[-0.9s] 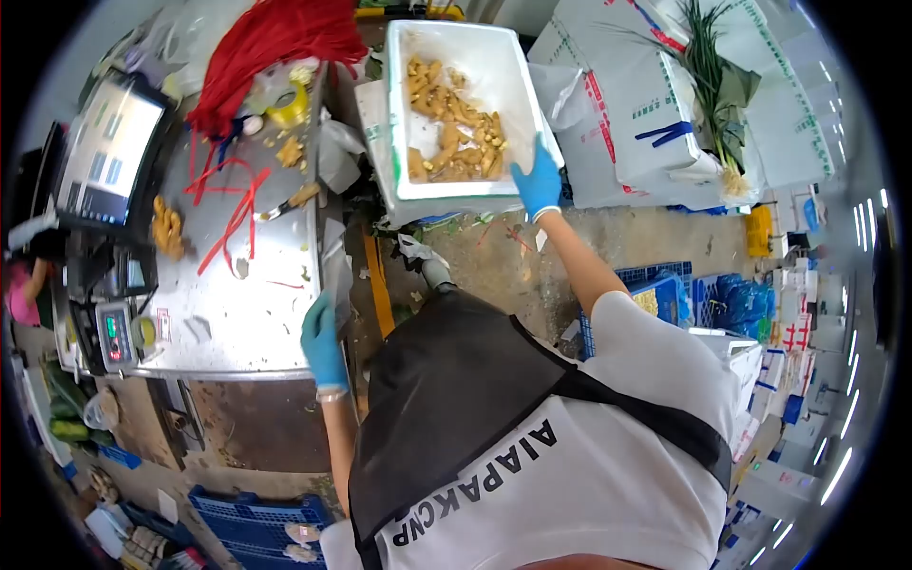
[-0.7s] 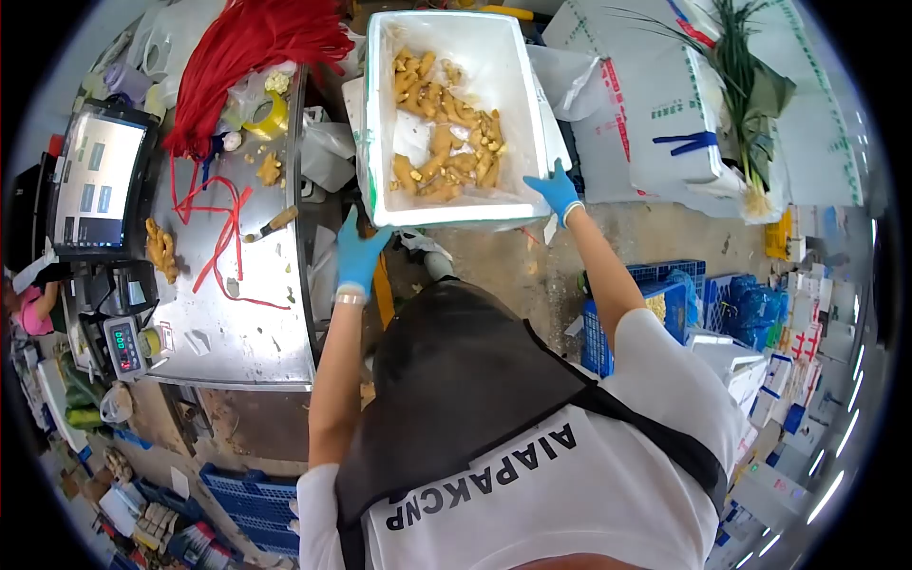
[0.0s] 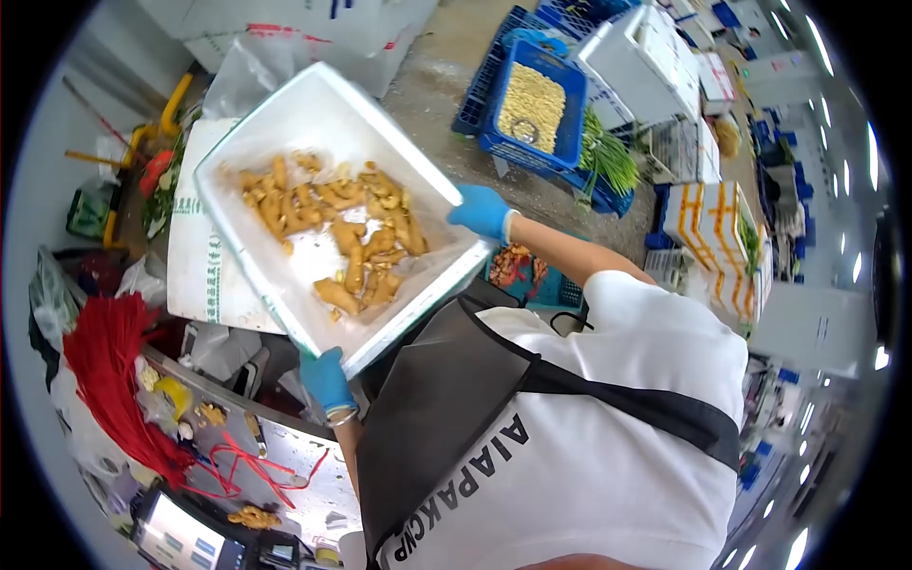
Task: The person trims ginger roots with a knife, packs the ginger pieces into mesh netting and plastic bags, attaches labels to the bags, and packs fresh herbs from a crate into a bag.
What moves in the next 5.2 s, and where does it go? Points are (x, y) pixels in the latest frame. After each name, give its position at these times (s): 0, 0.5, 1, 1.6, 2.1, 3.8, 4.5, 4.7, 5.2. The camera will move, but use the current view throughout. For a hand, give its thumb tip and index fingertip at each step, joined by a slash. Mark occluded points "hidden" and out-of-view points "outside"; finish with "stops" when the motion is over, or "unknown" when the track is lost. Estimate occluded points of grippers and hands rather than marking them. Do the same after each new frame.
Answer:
white foam box of ginger: (342, 214) (520, 167) (590, 110) (555, 115) (533, 110) stops
translucent plastic bag: hidden hidden hidden hidden hidden hidden (210, 351) (227, 367) (277, 379)
left hand: (333, 348)/(318, 337) (426, 214)/(415, 204) (571, 76)/(558, 53) (385, 308)/(383, 313) (318, 351)/(325, 351) (264, 331)/(269, 326) (347, 415)/(346, 407) (331, 415)/(329, 409) (297, 390)/(296, 384)
right hand: (449, 217)/(449, 202) (573, 239)/(569, 232) (596, 179)/(589, 181) (543, 154)/(531, 160) (384, 175)/(387, 164) (201, 225)/(209, 228) (214, 350)/(212, 339) (244, 371)/(243, 363) (305, 371)/(310, 363)

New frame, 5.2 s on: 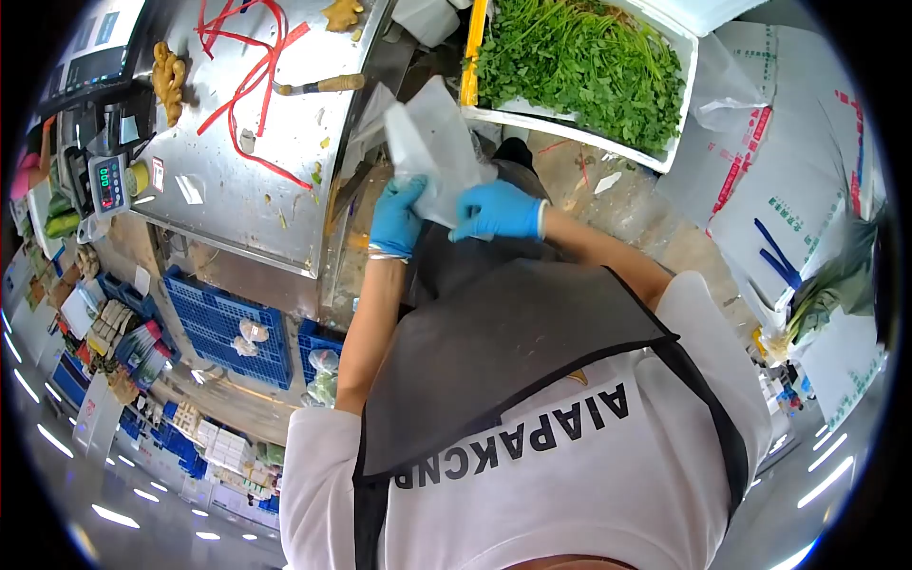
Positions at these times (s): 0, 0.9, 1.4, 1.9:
translucent plastic bag: (435, 150) (542, 169) (537, 147) (521, 130)
bunch of cilantro: hidden hidden (656, 70) (708, 126)
left hand: (421, 180)/(426, 174) (485, 142)/(489, 106) (507, 148)/(517, 103) (492, 122)/(504, 88)
right hand: (463, 213)/(468, 212) (602, 103)/(581, 99) (669, 79)/(660, 77) (759, 152)/(748, 139)

